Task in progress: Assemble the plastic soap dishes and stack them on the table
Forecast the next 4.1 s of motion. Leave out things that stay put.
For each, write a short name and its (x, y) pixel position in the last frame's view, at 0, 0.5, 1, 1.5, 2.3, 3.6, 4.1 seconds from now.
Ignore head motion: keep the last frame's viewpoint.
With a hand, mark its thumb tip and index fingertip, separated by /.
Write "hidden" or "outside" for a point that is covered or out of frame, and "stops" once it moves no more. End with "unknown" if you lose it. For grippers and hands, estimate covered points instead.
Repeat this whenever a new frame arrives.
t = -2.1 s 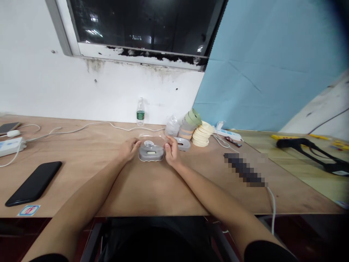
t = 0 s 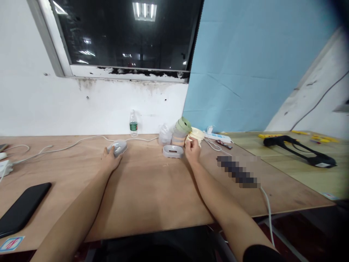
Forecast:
grey soap dish with cream base: (118, 148) (118, 148) (107, 149) (105, 151) stops
clear plastic lid: (117, 146) (118, 145) (107, 146) stops
cream soap dish base: (197, 133) (198, 133) (197, 133) (208, 127) (138, 167) (140, 174) (140, 174)
grey slotted soap dish tray: (173, 151) (173, 151) (173, 151) (173, 151) (173, 151) (161, 151) (142, 167)
left hand: (122, 153)/(114, 146) (123, 154)/(116, 146) (118, 152)/(105, 147) (130, 157)/(125, 148) (132, 155)/(132, 148) (138, 158)/(136, 159) (136, 158)/(137, 153)
right hand: (188, 141)/(189, 138) (202, 139)/(209, 135) (197, 138)/(202, 132) (201, 138)/(205, 137) (154, 166)/(151, 167) (161, 158)/(162, 152) (149, 177)/(144, 163)

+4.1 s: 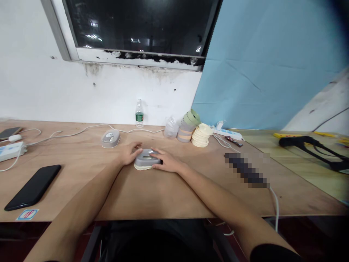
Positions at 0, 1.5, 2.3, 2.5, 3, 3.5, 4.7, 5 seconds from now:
cream soap dish base: (143, 167) (147, 163) stops
clear plastic lid: hidden (171, 124) (152, 146) (155, 141) (152, 145) (152, 142) (149, 150) (149, 151)
left hand: (141, 148)/(142, 143) (140, 149)/(142, 151) (143, 150)/(143, 152) (143, 149)/(143, 152) (144, 150)/(144, 153) (140, 145)/(140, 139) (138, 148)/(140, 147) (138, 147)/(140, 151)
right hand: (153, 167)/(149, 154) (175, 123)/(176, 117) (159, 151)/(160, 149) (159, 150)/(160, 148) (160, 150)/(159, 148) (167, 143)/(166, 137) (158, 148)/(158, 146) (157, 150)/(157, 147)

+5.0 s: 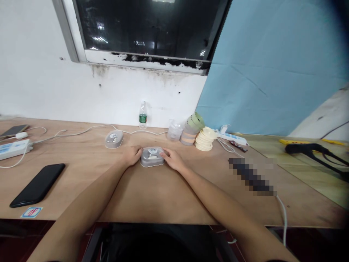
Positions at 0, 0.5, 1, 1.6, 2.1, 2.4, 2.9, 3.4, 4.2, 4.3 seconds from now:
grey slotted soap dish tray: (152, 158) (151, 158) (149, 153) (137, 142) (130, 140) (126, 139) (125, 139) (122, 141) stops
clear plastic lid: (153, 153) (152, 153) (149, 149) (136, 139) (128, 136) (125, 135) (124, 135) stops
cream soap dish base: (209, 132) (209, 132) (209, 132) (210, 133) (210, 132) (210, 133) (216, 130) (161, 145) (161, 157) (160, 157)
left hand: (142, 149)/(143, 152) (144, 149)/(143, 150) (140, 148)/(146, 145) (136, 146)/(135, 139) (130, 145)/(127, 137) (127, 144)/(124, 137) (131, 145)/(124, 135) (145, 149)/(142, 137) (156, 163)/(150, 158) (155, 162)/(150, 158)
right hand: (160, 152)/(160, 149) (160, 154)/(160, 149) (168, 148)/(169, 143) (214, 140)/(218, 137) (211, 138)/(215, 134) (210, 139)/(213, 136) (213, 138)/(215, 135) (168, 155)/(166, 152) (195, 125)/(197, 120) (195, 125)/(199, 120)

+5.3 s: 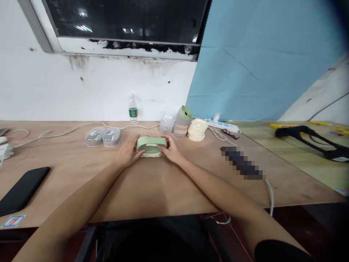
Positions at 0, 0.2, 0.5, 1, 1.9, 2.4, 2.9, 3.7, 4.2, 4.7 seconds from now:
cream soap dish base: (152, 154) (152, 154) (152, 154) (151, 156) (146, 158) (146, 158) (146, 158) (146, 158) (145, 159) (144, 156)
green slotted soap dish tray: (151, 143) (151, 144) (150, 144) (150, 149) (145, 150) stops
clear plastic lid: hidden hidden hidden hidden (166, 120) (165, 122) (148, 136) (146, 144) stops
left hand: (143, 151)/(138, 135) (144, 149)/(137, 134) (142, 144)/(141, 139) (141, 145)/(138, 152) (138, 147)/(139, 142) (139, 147)/(139, 143) (137, 143)/(131, 130) (137, 145)/(135, 140) (136, 146)/(135, 142) (137, 144)/(135, 141)
right hand: (158, 146)/(160, 138) (159, 143)/(160, 138) (160, 138)/(159, 140) (158, 143)/(158, 147) (167, 120)/(170, 116) (167, 122)/(168, 121) (160, 138)/(161, 140) (153, 142)/(160, 153) (153, 145)/(160, 153) (150, 158)/(159, 156)

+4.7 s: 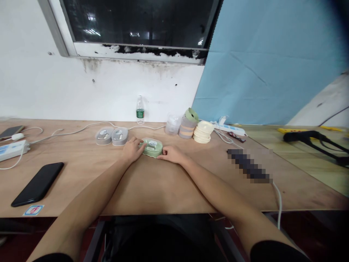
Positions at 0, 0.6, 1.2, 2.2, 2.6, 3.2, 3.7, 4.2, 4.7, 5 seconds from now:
green slotted soap dish tray: (152, 148) (151, 146) (148, 145) (144, 139) (105, 128) (102, 130) stops
clear plastic lid: (152, 144) (151, 141) (148, 141) (143, 135) (104, 124) (101, 126) stops
cream soap dish base: (205, 127) (205, 127) (205, 127) (205, 127) (205, 127) (205, 127) (205, 127) (193, 117) (159, 149) (159, 152)
left hand: (145, 143)/(143, 141) (146, 151)/(142, 137) (148, 146)/(145, 140) (144, 147)/(142, 134) (112, 133)/(97, 125) (106, 132)/(86, 128) (145, 149)/(145, 140) (144, 147)/(142, 138) (152, 158)/(151, 150) (155, 160)/(153, 157)
right hand: (157, 157)/(166, 156) (158, 155)/(156, 140) (157, 155)/(154, 143) (157, 157)/(153, 150) (157, 157)/(153, 151) (170, 141)/(168, 142) (203, 130)/(208, 128) (192, 132)/(193, 127) (178, 135)/(176, 129) (192, 118)/(191, 117)

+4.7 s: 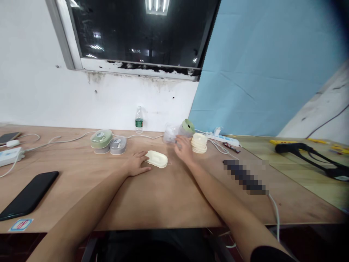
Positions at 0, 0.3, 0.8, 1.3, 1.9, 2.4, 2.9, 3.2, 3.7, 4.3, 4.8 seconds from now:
cream soap dish base: (157, 159) (157, 162) (156, 166) (156, 166) (152, 173) (153, 170) (152, 170) (152, 171) (152, 171) (159, 171) (159, 171)
green slotted soap dish tray: (188, 126) (187, 125) (156, 153) (158, 155) (153, 164) (152, 162) (152, 162) (152, 163) (152, 163) (159, 163) (159, 163)
clear plastic lid: hidden hidden hidden hidden hidden hidden (170, 133) (155, 146) (154, 151) (160, 156) (160, 158)
left hand: (150, 168)/(149, 159) (153, 170)/(151, 167) (145, 154)/(142, 142) (152, 162)/(149, 147) (144, 158)/(148, 155) (143, 157)/(144, 153) (145, 157)/(144, 153) (144, 154)/(138, 140) (143, 155)/(141, 160) (152, 169)/(146, 167) (151, 168)/(145, 164)
right hand: (176, 145)/(173, 140) (188, 129)/(188, 128) (169, 147)/(166, 150) (170, 147)/(164, 145) (163, 158)/(158, 154) (165, 146)/(165, 140) (170, 135)/(171, 130) (164, 150)/(165, 145) (164, 150)/(164, 145) (166, 153)/(166, 150) (165, 155)/(165, 157)

